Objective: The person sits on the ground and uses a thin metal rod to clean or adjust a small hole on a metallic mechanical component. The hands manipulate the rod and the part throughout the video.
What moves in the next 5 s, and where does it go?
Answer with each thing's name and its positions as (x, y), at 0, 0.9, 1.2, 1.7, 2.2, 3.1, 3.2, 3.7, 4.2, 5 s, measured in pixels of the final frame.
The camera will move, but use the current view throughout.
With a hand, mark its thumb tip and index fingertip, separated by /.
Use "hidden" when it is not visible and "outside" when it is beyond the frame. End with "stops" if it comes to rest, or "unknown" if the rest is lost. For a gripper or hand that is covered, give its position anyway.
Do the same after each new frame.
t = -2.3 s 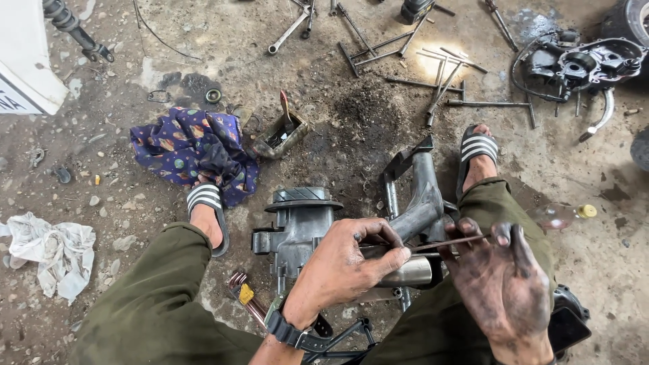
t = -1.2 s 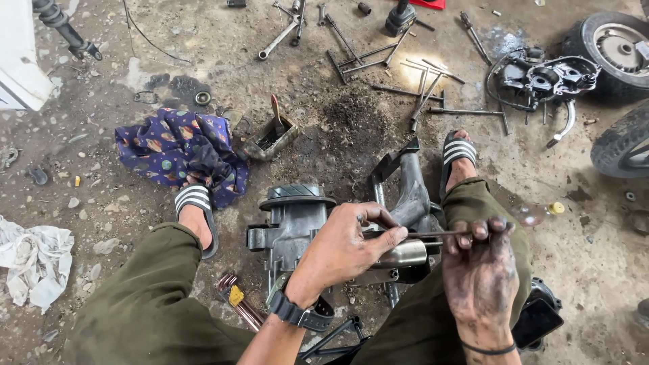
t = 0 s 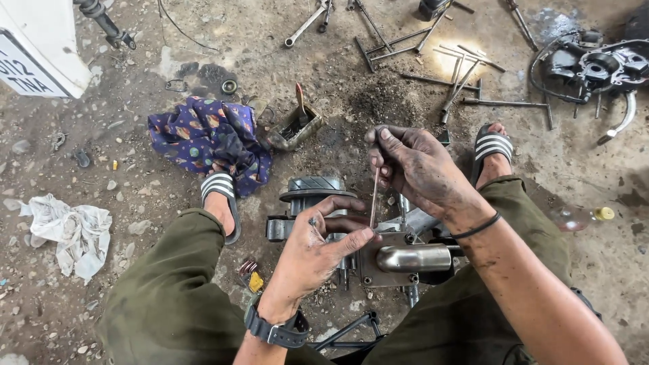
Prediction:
thin metal rod (hex key): (374, 197) (372, 197) (380, 194) (410, 216) (436, 246) (429, 238) (432, 233) (378, 236) (367, 195) (386, 199)
metal engine casing with chrome pipe: (365, 231) (363, 230) (363, 228) (368, 227) (365, 233) (369, 230) (369, 231) (368, 238) (376, 234) (379, 232)
left hand: (371, 232)/(368, 213) (370, 232)/(358, 214) (372, 232)/(356, 215) (376, 234)/(362, 217) (370, 243)/(369, 231) (379, 246)/(377, 240) (385, 256)/(380, 245) (371, 290)/(363, 280) (368, 243)/(358, 238) (373, 244)/(366, 239)
right hand: (379, 133)/(368, 143) (381, 130)/(374, 146) (401, 125)/(400, 145) (471, 182)/(437, 178) (491, 248)/(470, 255) (498, 231)/(481, 229) (496, 214)/(478, 210) (387, 175)/(366, 185) (368, 128)/(347, 138) (417, 139)/(411, 150)

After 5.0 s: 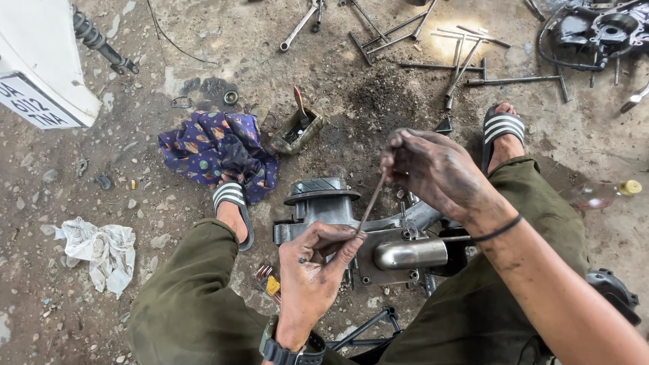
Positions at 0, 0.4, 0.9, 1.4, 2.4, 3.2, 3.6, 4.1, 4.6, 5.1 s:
thin metal rod (hex key): (373, 198) (382, 202) (394, 217) (365, 194) (384, 201) (397, 215) (398, 219) (401, 220) (404, 227) (405, 224)
right hand: (401, 134)/(395, 145) (416, 137)/(408, 149) (458, 165)/(449, 177) (378, 125)/(360, 131) (421, 140)/(415, 157) (459, 176)/(446, 181) (470, 185)/(452, 187) (477, 192)/(457, 192) (482, 204)/(463, 210) (479, 203)/(461, 203)

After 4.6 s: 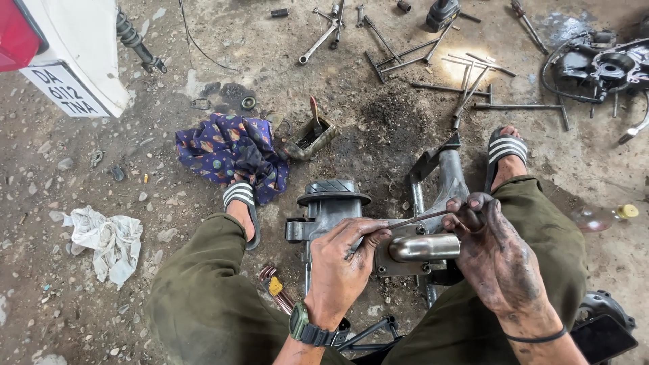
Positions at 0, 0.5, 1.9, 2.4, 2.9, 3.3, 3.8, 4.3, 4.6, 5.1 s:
thin metal rod (hex key): (421, 218) (421, 217) (431, 277) (429, 280) (420, 281) (404, 276) (399, 279) (401, 283) (396, 285) (393, 286)
metal engine casing with chrome pipe: (381, 228) (381, 226) (378, 233) (378, 233) (378, 233) (378, 233) (373, 231) (370, 230) stops
left hand: (380, 234)/(385, 225) (377, 239)/(381, 224) (379, 272)/(385, 258) (377, 274)/(390, 267) (385, 272)/(388, 268) (378, 272)/(370, 251) (381, 274)/(364, 225) (383, 274)/(365, 222) stops
right hand: (493, 201)/(476, 206) (490, 200)/(474, 200) (490, 304)/(472, 279) (475, 301)/(460, 283) (455, 295)/(431, 292) (415, 280)/(426, 300) (410, 287)/(438, 319) (404, 290)/(424, 322) (396, 290)/(415, 334) (394, 291)/(400, 333)

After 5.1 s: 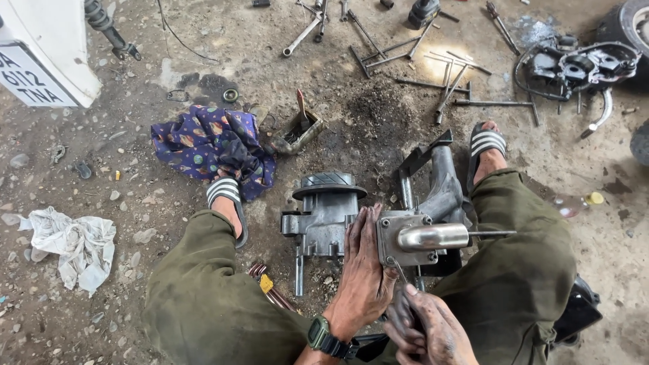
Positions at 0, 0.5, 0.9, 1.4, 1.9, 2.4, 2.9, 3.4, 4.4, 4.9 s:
thin metal rod (hex key): (403, 277) (400, 280) (400, 278) (413, 274) (464, 260) (463, 254) (459, 270) (463, 275) (458, 295) (453, 300)
metal engine casing with chrome pipe: (375, 221) (376, 224) (380, 224) (381, 229) (391, 228) (398, 225) (391, 220) (390, 222) (382, 222) (383, 224)
left hand: (397, 268)/(373, 212) (397, 273)/(374, 213) (400, 276)/(373, 214) (397, 272)/(372, 226) (404, 271)/(396, 253) (446, 266)/(444, 237) (437, 258)/(450, 246) (424, 256)/(451, 251) (411, 280)/(411, 211) (408, 280)/(407, 216)
right hand: (404, 282)/(411, 323) (389, 287)/(393, 325) (393, 283)/(393, 322) (420, 288)/(413, 312) (489, 271)/(478, 267) (495, 264)/(480, 259) (477, 289)/(471, 273) (460, 288)/(479, 315) (471, 272)/(464, 292) (481, 281)/(461, 292)

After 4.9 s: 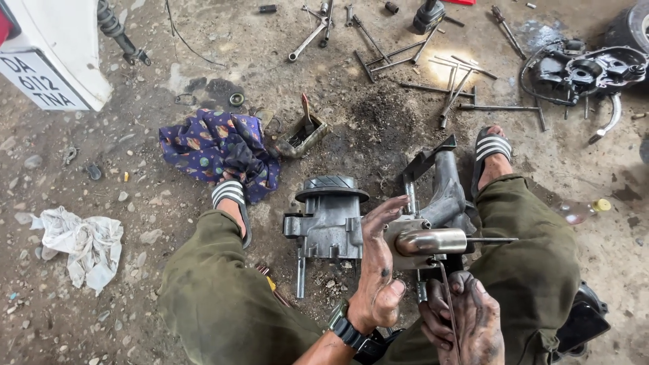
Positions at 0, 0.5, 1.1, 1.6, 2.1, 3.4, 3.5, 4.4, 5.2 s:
thin metal rod (hex key): (449, 301) (443, 301) (444, 301) (485, 260) (443, 212) (445, 169) (442, 168) (414, 169) (409, 180)
metal engine casing with chrome pipe: (377, 223) (377, 219) (382, 223) (388, 210) (391, 176) (409, 197) (409, 199) (400, 198) (400, 186)
left hand: (400, 279)/(401, 216) (399, 278)/(402, 216) (403, 268)/(401, 215) (426, 271)/(405, 213) (405, 213)/(419, 202) (456, 207)/(437, 222) (461, 206)/(445, 221) (436, 200)/(430, 215) (435, 202)/(433, 218)
right hand: (477, 282)/(458, 293) (468, 286)/(444, 284) (444, 271)/(434, 291) (499, 266)/(480, 261) (459, 207)/(444, 207) (449, 134)/(431, 132) (438, 133)/(419, 127) (395, 127)/(379, 133) (378, 141)/(361, 155)

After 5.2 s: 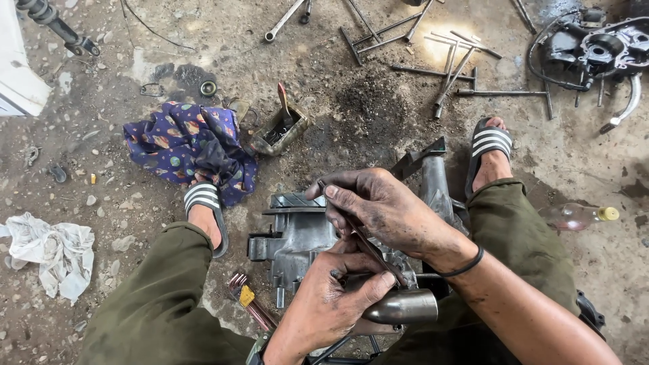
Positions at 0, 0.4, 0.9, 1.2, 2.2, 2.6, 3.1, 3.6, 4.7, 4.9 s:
thin metal rod (hex key): (363, 239) (362, 250) (371, 239) (381, 245) (384, 240) (379, 239) (411, 274) (395, 261) (357, 217) (363, 220)
left hand: (393, 274)/(393, 288) (392, 277)/(398, 282) (400, 281)/(397, 292) (400, 282)/(399, 294) (382, 260)/(391, 265) (359, 252)/(388, 266) (373, 263)/(383, 263) (374, 229)/(397, 235) (358, 217)/(367, 217) (364, 218)/(368, 218)
right hand: (325, 190)/(307, 203) (314, 207)/(293, 220) (340, 180)/(325, 193) (347, 159)/(358, 186) (385, 240)/(377, 239) (389, 237)/(384, 235) (418, 267)/(411, 270) (430, 267)/(407, 265) (380, 285)/(388, 282) (391, 285)/(396, 275)

